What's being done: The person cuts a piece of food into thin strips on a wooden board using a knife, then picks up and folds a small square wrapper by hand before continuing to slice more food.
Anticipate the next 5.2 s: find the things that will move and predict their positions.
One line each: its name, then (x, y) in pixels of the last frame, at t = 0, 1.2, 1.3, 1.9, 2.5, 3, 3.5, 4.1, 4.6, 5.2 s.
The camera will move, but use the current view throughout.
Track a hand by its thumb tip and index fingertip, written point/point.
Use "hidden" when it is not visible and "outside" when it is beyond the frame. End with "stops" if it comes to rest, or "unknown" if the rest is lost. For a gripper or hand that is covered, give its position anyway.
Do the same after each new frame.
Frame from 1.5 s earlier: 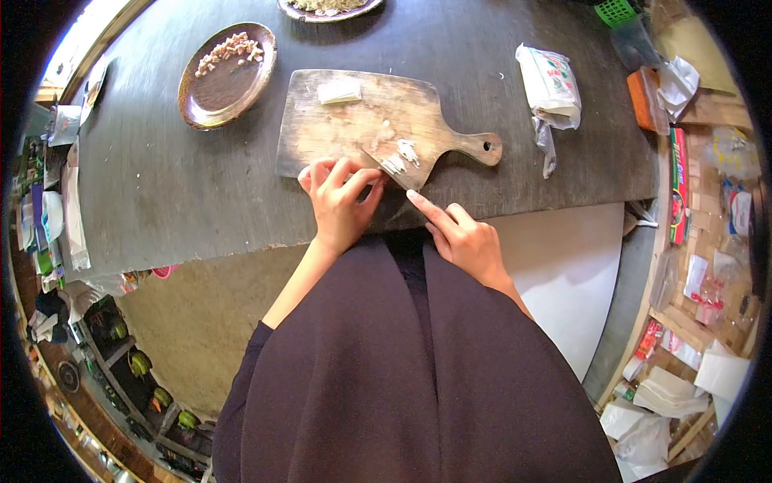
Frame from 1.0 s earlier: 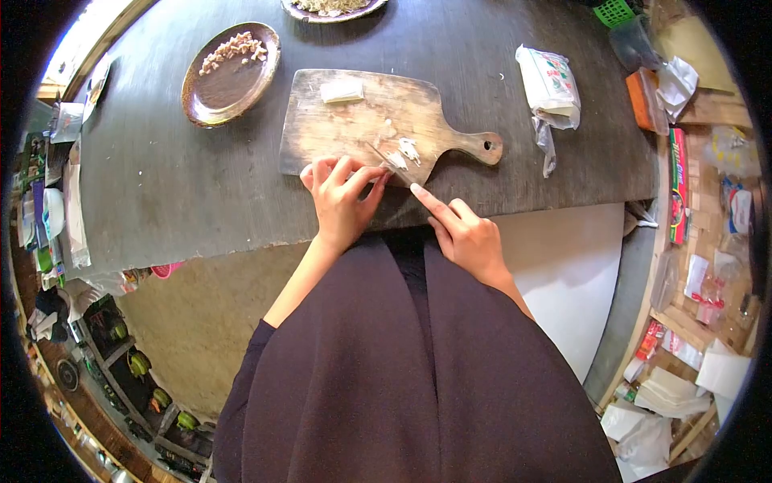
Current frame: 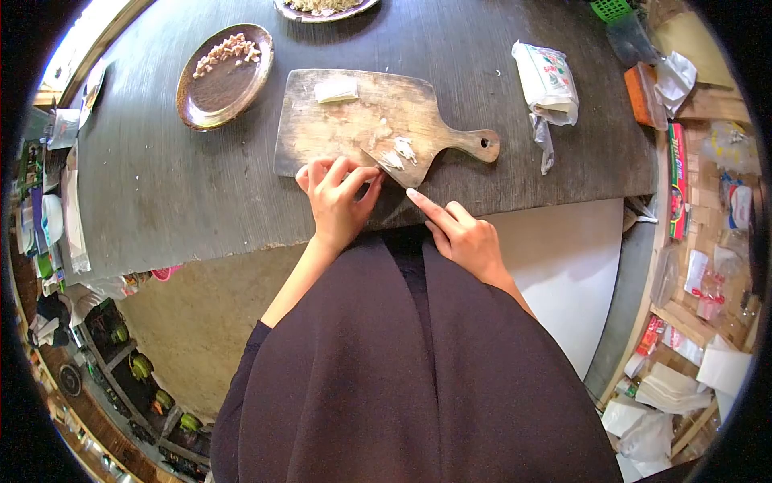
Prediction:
kitchen knife with dark handle: (404, 186) (416, 197) (415, 196) (412, 194) (415, 194) (408, 189) (412, 195) (413, 196) (403, 189) (409, 182)
right hand: (426, 224)/(409, 193) (438, 234)/(423, 202) (438, 234)/(423, 201) (434, 233)/(420, 200) (436, 231)/(421, 199) (432, 229)/(416, 196) (435, 234)/(418, 201) (434, 232)/(420, 201) (427, 227)/(410, 196) (431, 222)/(414, 189)

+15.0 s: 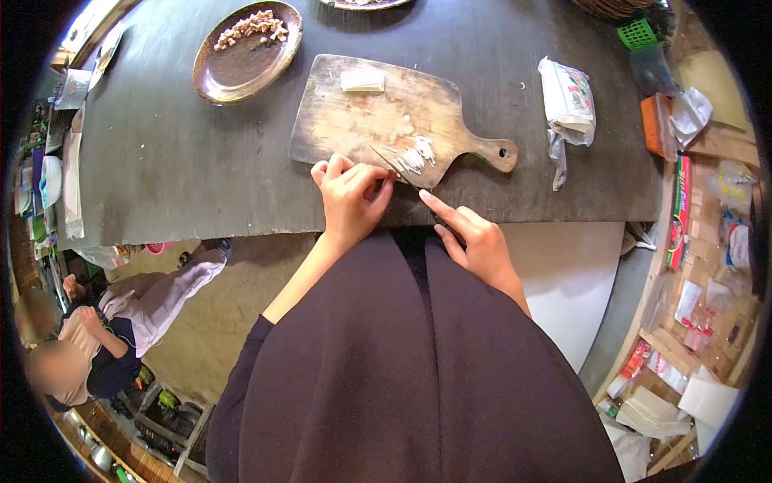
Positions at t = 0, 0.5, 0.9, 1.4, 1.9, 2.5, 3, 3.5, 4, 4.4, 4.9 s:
kitchen knife with dark handle: (416, 188) (417, 190) (425, 182) (427, 194) (457, 147) (443, 120) stops
thin pale square sheet: (362, 80) (362, 80) (362, 80) (362, 80) (362, 80) (362, 82) (390, 134) (369, 155) (374, 162) (376, 160) (371, 153)
left hand: (388, 181)/(387, 178) (388, 180)/(386, 177) (391, 179)/(388, 175) (383, 173)/(384, 167) (357, 95)/(352, 74) (354, 85)/(354, 77) (375, 139)/(367, 131) (341, 175)/(353, 153) (356, 176)/(354, 161) (355, 171)/(349, 154) (355, 165)/(348, 146)
right hand: (438, 228)/(426, 192) (441, 230)/(425, 194) (439, 222)/(430, 185) (446, 234)/(435, 196) (469, 188)/(463, 144) (458, 152)/(460, 108) (394, 142)/(399, 133) (371, 155)/(372, 153) (376, 174)/(377, 168) (382, 172)/(381, 162) (381, 164)/(383, 152)

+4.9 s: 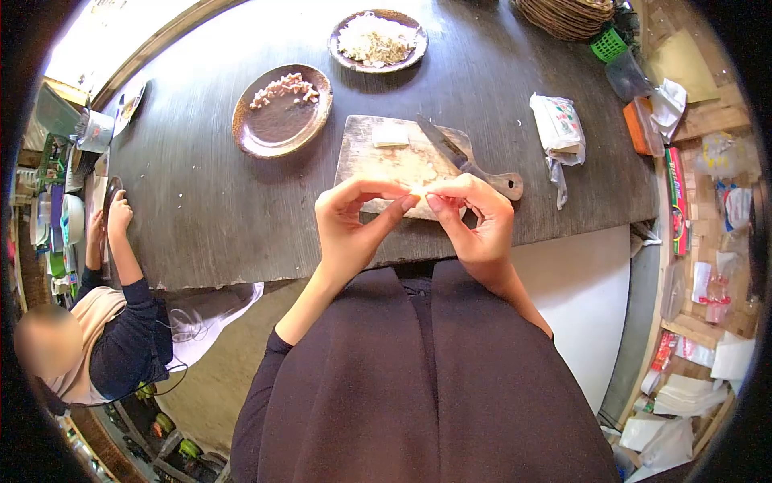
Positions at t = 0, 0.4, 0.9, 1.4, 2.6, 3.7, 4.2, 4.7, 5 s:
kitchen knife with dark handle: (464, 162) (464, 162) (464, 162) (464, 162) (464, 162) (448, 211) (440, 214) (436, 216) (434, 217)
left hand: (409, 203)/(404, 189) (408, 196)/(403, 183) (414, 194)/(409, 182) (421, 196)/(410, 177) (419, 201)/(412, 179) (410, 212)/(406, 204) stops
right hand: (428, 201)/(429, 191) (428, 197)/(429, 188) (433, 191)/(434, 181) (441, 188)/(444, 183) (437, 200)/(437, 194) (466, 237)/(460, 208) (462, 242)/(445, 207) (465, 248)/(437, 216) (466, 247)/(434, 216)

